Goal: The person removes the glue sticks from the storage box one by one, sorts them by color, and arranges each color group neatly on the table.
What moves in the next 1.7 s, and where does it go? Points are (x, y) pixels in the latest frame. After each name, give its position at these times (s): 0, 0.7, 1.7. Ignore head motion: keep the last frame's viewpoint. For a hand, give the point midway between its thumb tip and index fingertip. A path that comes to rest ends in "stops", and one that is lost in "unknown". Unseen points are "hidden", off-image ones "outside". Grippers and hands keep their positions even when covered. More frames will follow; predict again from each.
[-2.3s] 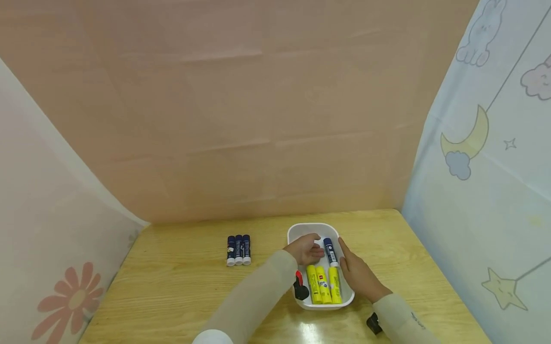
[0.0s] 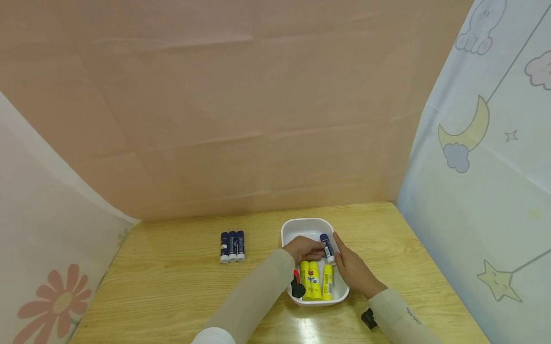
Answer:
dark blue glue stick: (327, 248) (328, 249) (325, 236)

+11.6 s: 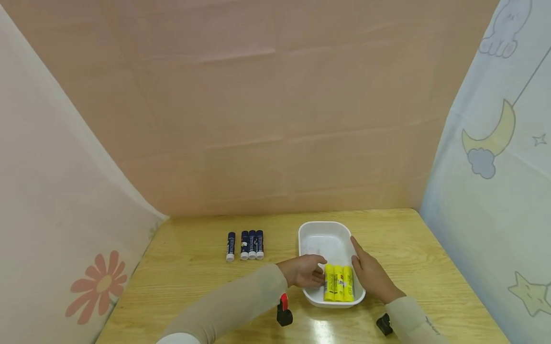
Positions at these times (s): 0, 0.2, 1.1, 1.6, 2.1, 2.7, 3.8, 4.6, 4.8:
yellow glue stick: (331, 283) (331, 283) (332, 281) (333, 281) (336, 280) (338, 275) (262, 270) (259, 279) (260, 279)
left hand: (331, 272) (332, 273) (334, 277) (339, 281) (340, 281) (343, 274) (265, 268) (262, 277) (262, 277)

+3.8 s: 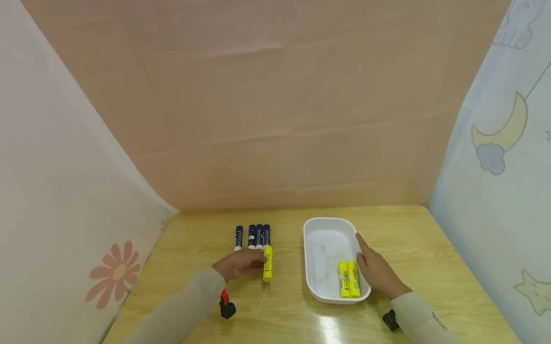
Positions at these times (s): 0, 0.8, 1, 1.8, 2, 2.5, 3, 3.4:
left hand: (271, 261) (268, 270) (268, 270) (268, 271) (268, 271) (264, 270) (263, 270) (260, 267)

